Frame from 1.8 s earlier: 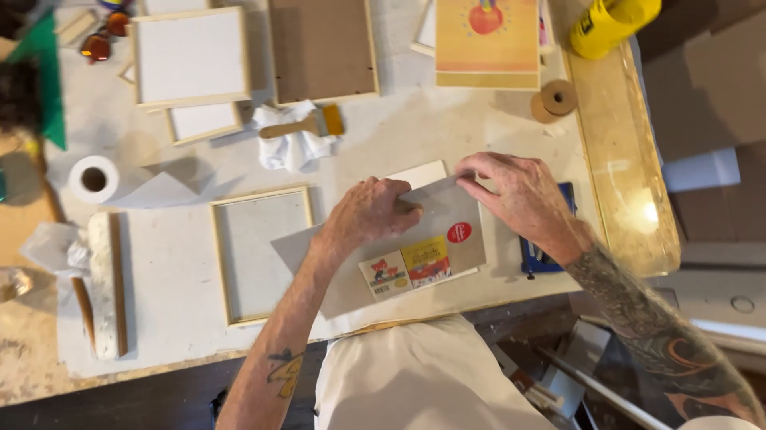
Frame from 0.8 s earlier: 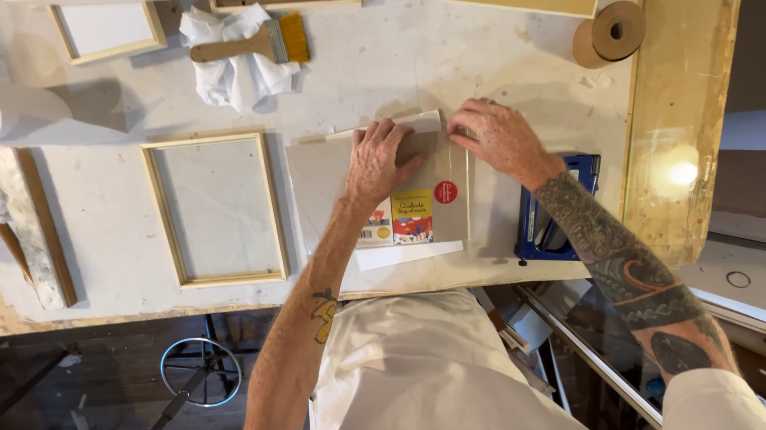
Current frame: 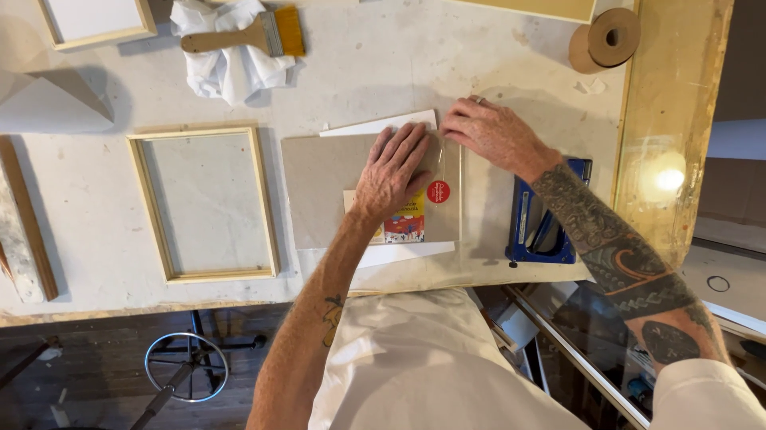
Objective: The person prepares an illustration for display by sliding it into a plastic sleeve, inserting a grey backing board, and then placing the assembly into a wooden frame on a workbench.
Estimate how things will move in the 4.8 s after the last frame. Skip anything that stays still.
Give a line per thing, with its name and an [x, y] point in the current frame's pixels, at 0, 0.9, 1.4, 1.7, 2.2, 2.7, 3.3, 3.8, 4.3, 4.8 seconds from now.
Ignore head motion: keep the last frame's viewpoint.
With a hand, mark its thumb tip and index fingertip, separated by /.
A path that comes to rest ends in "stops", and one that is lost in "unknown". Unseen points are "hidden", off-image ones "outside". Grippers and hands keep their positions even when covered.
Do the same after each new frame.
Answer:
left hand: [431, 174]/[430, 137] [432, 173]/[432, 137] [435, 174]/[431, 138] [435, 173]/[434, 139] [431, 166]/[433, 136] [422, 174]/[419, 157] [418, 182]/[413, 165] stops
right hand: [450, 133]/[448, 127] [446, 148]/[445, 142] [454, 159]/[457, 156] [447, 165]/[448, 157] [457, 168]/[456, 164] [442, 176]/[443, 176] [439, 191]/[442, 180] [439, 191]/[442, 179] [437, 187]/[439, 181] [442, 184]/[439, 177]

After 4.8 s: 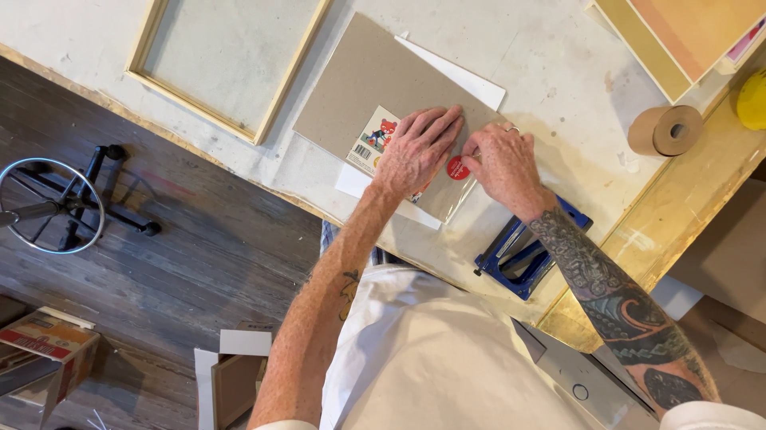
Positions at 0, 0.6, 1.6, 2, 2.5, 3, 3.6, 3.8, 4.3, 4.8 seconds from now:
red illustration with grey backing in a clear plastic sleeve: [396, 118] [396, 118] [396, 118] [396, 117] [395, 117] [395, 118] [407, 127] [412, 142] [432, 131] [431, 139]
left hand: [454, 144]/[461, 122] [452, 144]/[461, 122] [455, 146]/[461, 121] [455, 145]/[461, 121] [454, 146]/[460, 122] [454, 145]/[464, 118] [438, 239]/[423, 205] [436, 247]/[396, 222] [372, 196]/[355, 169] [344, 166]/[346, 154]
right hand: [466, 161]/[467, 154] [464, 164]/[468, 154] [462, 164]/[471, 157] [461, 163]/[471, 158] [469, 167]/[469, 160] [468, 166]/[467, 159] [467, 182]/[471, 179] [469, 198]/[473, 195] [416, 223]/[427, 212] [383, 210]/[390, 202]

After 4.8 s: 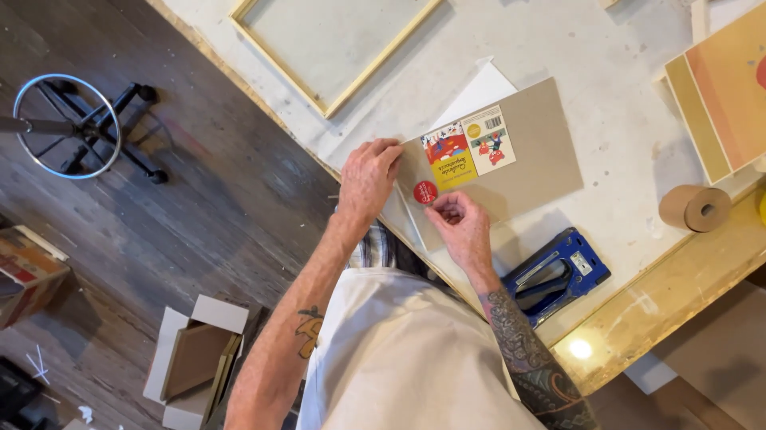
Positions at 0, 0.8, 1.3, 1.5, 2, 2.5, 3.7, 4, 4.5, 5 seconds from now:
left hand: [399, 163]/[403, 152] [416, 179]/[413, 176] [416, 186]/[415, 183] [411, 190]/[413, 183] [418, 185]/[415, 182] [414, 188]/[416, 182] [408, 194]/[408, 190] [413, 194]/[410, 189] [413, 198]/[412, 191] [414, 200]/[415, 192]
right hand: [425, 212]/[433, 207] [427, 214]/[435, 203] [435, 203]/[435, 195] [432, 181]/[429, 175] stops

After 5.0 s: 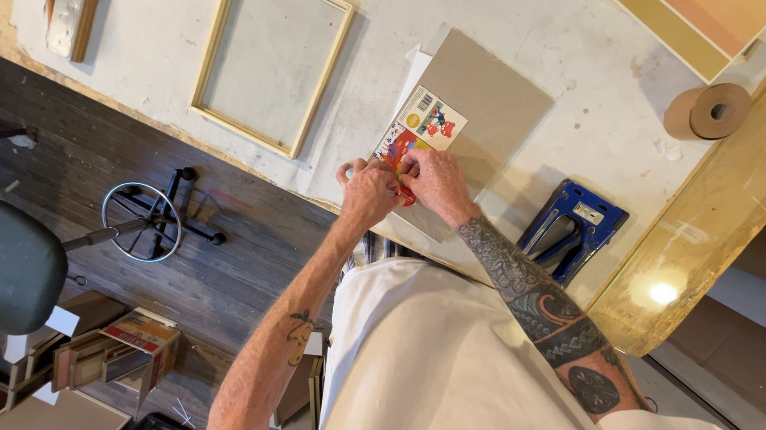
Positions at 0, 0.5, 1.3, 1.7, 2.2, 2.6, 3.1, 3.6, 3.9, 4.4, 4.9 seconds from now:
red illustration with grey backing in a clear plastic sleeve: [455, 131] [450, 131] [450, 129] [450, 129] [445, 128] [458, 132] [452, 137] [444, 122] stops
left hand: [399, 201]/[398, 193] [399, 201]/[399, 194] [403, 204]/[402, 196] [407, 204]/[404, 196] [407, 206]/[407, 196] [416, 212]/[423, 209] [426, 205]/[439, 203] [442, 190]/[460, 174] stops
right hand: [401, 178]/[400, 173] [400, 180]/[399, 175] [403, 181]/[403, 176] [403, 190]/[400, 186] [404, 183]/[401, 181] [436, 223]/[445, 201] [446, 219]/[449, 215] [445, 202]/[454, 201] stops

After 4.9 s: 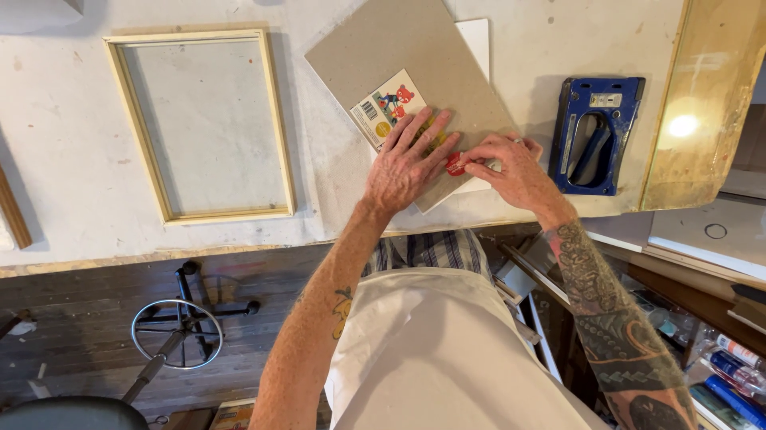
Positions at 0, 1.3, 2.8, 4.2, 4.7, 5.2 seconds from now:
red illustration with grey backing in a clear plastic sleeve: [414, 96] [415, 96] [413, 96] [406, 82] stops
left hand: [450, 158]/[461, 134] [448, 157]/[462, 133] [447, 158]/[463, 132] [434, 143]/[439, 111] stops
right hand: [463, 169]/[462, 163] [448, 176]/[458, 171] [455, 182]/[460, 175] [446, 177]/[444, 174] [453, 185]/[449, 185] [463, 190]/[457, 190]

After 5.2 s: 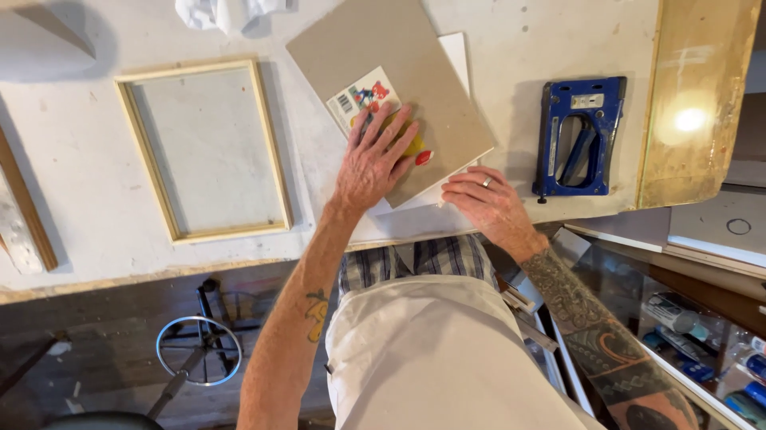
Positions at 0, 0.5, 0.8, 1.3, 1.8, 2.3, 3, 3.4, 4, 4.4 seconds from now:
red illustration with grey backing in a clear plastic sleeve: [391, 96] [393, 97] [392, 99] [394, 102] [421, 122] [460, 122] [456, 175] [457, 239] [416, 249] [405, 232]
left hand: [416, 153]/[419, 123] [432, 219]/[433, 210] [435, 220]/[445, 208] [431, 213]/[441, 208] [471, 221]/[474, 225] [469, 250]/[498, 158] [398, 152]/[376, 83] [418, 218]/[393, 162] [419, 218]/[401, 144] [447, 232]/[420, 170]
right hand: [448, 196]/[443, 196] [465, 205]/[452, 203] [466, 193]/[474, 175] [484, 190]/[494, 182] [496, 182]/[513, 183] [563, 162]/[571, 141] [744, 11]/outside [685, 111]/[706, 36] [705, 135]/[609, 99] [591, 134]/[577, 102]

